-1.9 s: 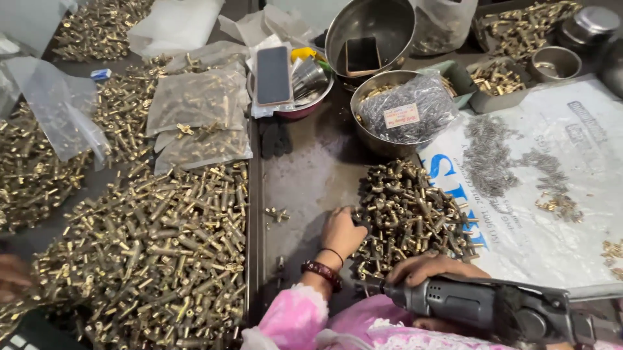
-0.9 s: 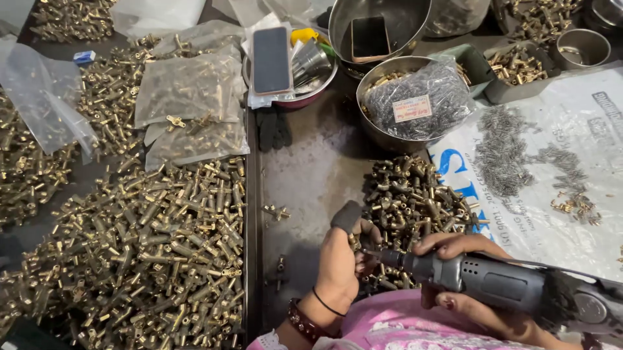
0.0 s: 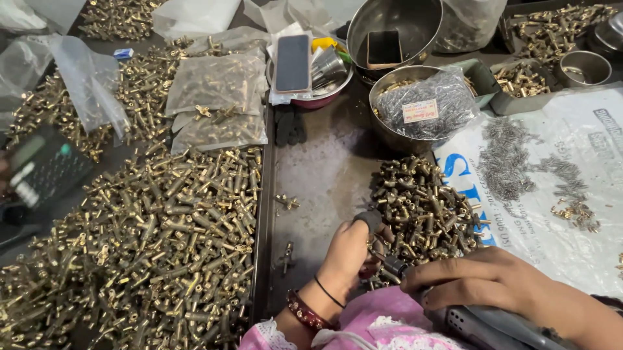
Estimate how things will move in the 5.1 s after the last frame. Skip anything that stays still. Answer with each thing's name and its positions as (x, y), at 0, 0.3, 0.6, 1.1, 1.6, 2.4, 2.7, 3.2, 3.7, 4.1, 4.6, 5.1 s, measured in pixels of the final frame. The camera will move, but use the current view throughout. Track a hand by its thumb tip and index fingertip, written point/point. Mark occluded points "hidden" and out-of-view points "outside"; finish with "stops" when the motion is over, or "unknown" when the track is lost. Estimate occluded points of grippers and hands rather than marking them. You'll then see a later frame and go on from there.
black and grey pneumatic rotary tool: (492, 326) (489, 326) (464, 304) (451, 283) (449, 281) (459, 282) (451, 282) (458, 278) (449, 277) (446, 275) stops
small brass fitting: (376, 247) (373, 250) (363, 253) hidden hidden hidden hidden hidden hidden hidden hidden hidden
left hand: (371, 217)/(387, 240) (367, 224)/(385, 241) (350, 229)/(364, 245) (226, 232)/(212, 212) (127, 270)/(88, 256) (34, 327)/(29, 323) (75, 305)/(63, 306) (64, 287)/(58, 280) (40, 243)/(50, 234) (36, 323)/(46, 312) outside/(51, 344) (69, 331)/(61, 323)
right hand: (460, 315)/(434, 305) (461, 324)/(429, 311) (451, 310)/(424, 295) (458, 282)/(432, 273) (453, 282)/(428, 273) (437, 273)/(419, 272) (444, 279)/(425, 271) (436, 269)/(419, 268) (451, 285)/(428, 265) (442, 284)/(422, 263) (437, 290)/(416, 266) (436, 293)/(414, 267)

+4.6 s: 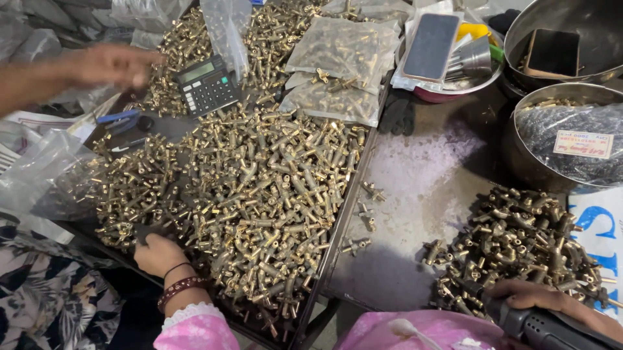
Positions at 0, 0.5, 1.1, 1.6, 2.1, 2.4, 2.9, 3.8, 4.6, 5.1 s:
black and grey pneumatic rotary tool: (545, 330) (543, 328) (542, 327) (540, 328) (541, 324) (543, 326) (540, 324) outside outside outside
small brass fitting: hidden hidden hidden hidden hidden hidden hidden hidden (490, 244) (477, 260)
left hand: (150, 235)/(155, 233) (168, 227)/(163, 219) (165, 218)/(155, 216) (175, 152)/(184, 140) (178, 160)/(182, 149) (133, 165)/(150, 155) (186, 172)/(195, 159) (413, 239)/(420, 220) (473, 227)/(496, 228) (482, 231)/(497, 259)
right hand: (530, 340)/(512, 304) (525, 342)/(508, 304) (519, 336)/(507, 302) (532, 335)/(509, 299) (537, 334)/(512, 299) (530, 340)/(510, 301) (518, 333)/(506, 298) (531, 340)/(556, 310) outside/(622, 311) outside/(620, 311)

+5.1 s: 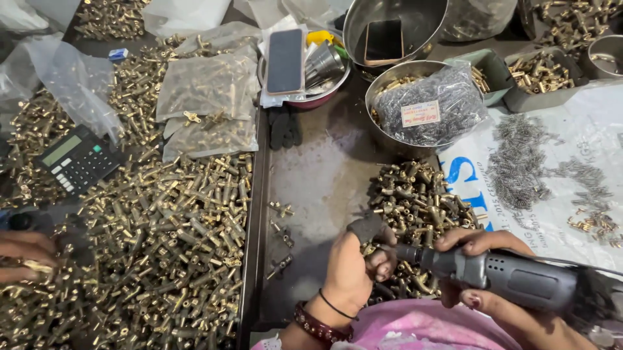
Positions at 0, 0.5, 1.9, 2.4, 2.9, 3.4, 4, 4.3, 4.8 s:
black and grey pneumatic rotary tool: (531, 281) (543, 322) (513, 283) (487, 327) (509, 308) (524, 292) (534, 339) outside outside
small brass fitting: (371, 248) (358, 255) hidden hidden hidden hidden hidden hidden hidden
left hand: (367, 219)/(386, 240) (348, 215)/(383, 244) (217, 237)/(210, 218) (349, 228)/(348, 212) (361, 242)/(360, 227) (358, 231)/(369, 250) (357, 222)/(382, 254) (358, 226)/(380, 252) (361, 230)/(381, 256)
right hand: (468, 302)/(469, 256) (471, 333)/(471, 280) (468, 300)/(458, 251) (435, 340)/(427, 299) (448, 317)/(448, 279) (459, 310)/(459, 260) (453, 342)/(456, 300) (445, 348)/(453, 311) outside/(457, 319)

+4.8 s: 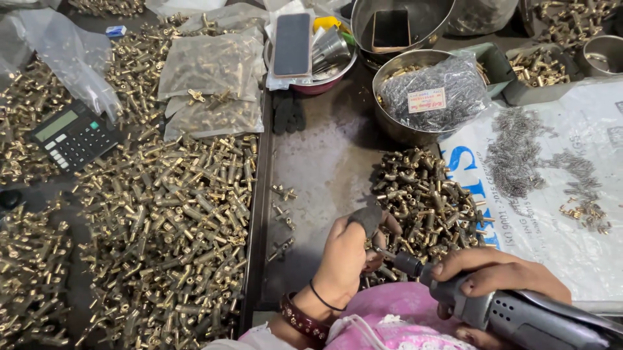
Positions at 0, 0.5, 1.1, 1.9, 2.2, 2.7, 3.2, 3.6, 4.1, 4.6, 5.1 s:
black and grey pneumatic rotary tool: (542, 328) (543, 314) (550, 297) (541, 288) (550, 281) (550, 286) (547, 278) (540, 281) (515, 305) (515, 287) (496, 282)
left hand: (370, 208)/(389, 234) (370, 214)/(391, 229) (368, 211)/(389, 227) (368, 220)/(389, 224) (361, 210)/(385, 223) (362, 208)/(388, 229) (360, 231)/(382, 224) (263, 212)/(274, 193) (368, 202)/(362, 183) (380, 217)/(381, 205) (382, 204)/(376, 191)
right hand: (457, 324)/(469, 289) (459, 320)/(465, 277) (470, 312)/(469, 266) (466, 304)/(465, 260) (476, 295)/(477, 247) (474, 305)/(472, 255) (482, 298)/(473, 245) (470, 296)/(466, 250) (448, 314)/(448, 273) (452, 298)/(453, 262) (440, 291)/(437, 257)

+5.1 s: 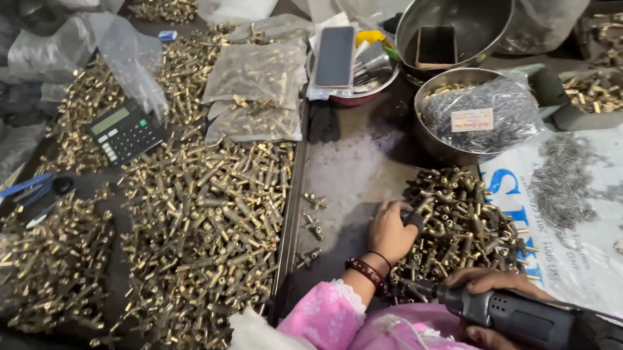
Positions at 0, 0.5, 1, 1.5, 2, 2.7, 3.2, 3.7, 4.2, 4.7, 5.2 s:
black and grey pneumatic rotary tool: (535, 320) (533, 325) (521, 319) (523, 330) (576, 330) (598, 317) (613, 345) outside outside outside outside
small brass fitting: hidden (397, 204) (393, 204) (367, 219) (408, 253) (407, 258) (396, 264) (407, 263) (412, 272) (407, 275) (407, 276)
left hand: (411, 223)/(406, 209) (386, 223)/(379, 203) (375, 215)/(377, 204) (371, 198)/(376, 200) (409, 230)/(427, 251) (413, 224)/(435, 242) (402, 226)/(428, 246) (411, 230)/(441, 248) (419, 244)/(444, 254) (412, 248)/(441, 260) (420, 242)/(449, 260)
right hand: (471, 321)/(470, 285) (464, 323)/(469, 286) (459, 315)/(461, 280) (455, 329)/(458, 291) (494, 325)/(506, 276) (527, 323)/(522, 272) (518, 346)/(520, 295) outside/(527, 311) outside outside outside/(536, 322)

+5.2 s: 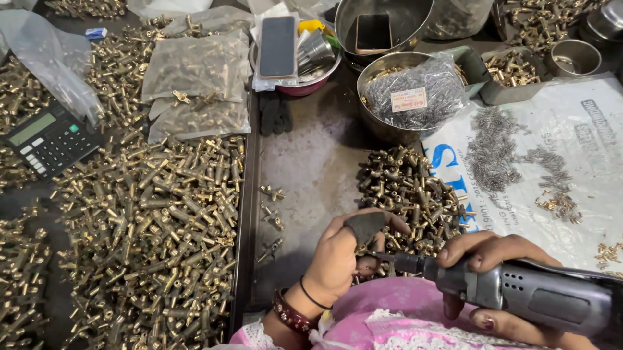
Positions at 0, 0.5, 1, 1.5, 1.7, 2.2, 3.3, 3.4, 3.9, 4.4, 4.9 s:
black and grey pneumatic rotary tool: (557, 299) (534, 243) (533, 250) (532, 265) (530, 269) (484, 242) (553, 269) (550, 260) (549, 264) (532, 269) (469, 270)
small brass fitting: (364, 250) (377, 246) (364, 245) (368, 257) (351, 235) hidden (370, 241) (375, 243) (366, 237) (356, 231) (455, 261)
left hand: (372, 215)/(400, 229) (365, 234)/(390, 218) (362, 210)/(388, 217) (368, 226)/(392, 221) (349, 205)/(374, 217) (479, 279)/(475, 237) (369, 210)/(394, 216) (368, 220)/(394, 217) (364, 205)/(389, 213) (350, 185)/(379, 206) (485, 300)/(476, 249)
right hand: (474, 316)/(476, 270) (490, 264)/(469, 223) (484, 265)/(464, 226) (478, 288)/(461, 236) (468, 290)/(453, 240) (441, 251)/(436, 230) (490, 286)/(480, 233) (492, 275)/(478, 227) (482, 280)/(473, 228) (462, 284)/(461, 233) (433, 272)/(435, 231)

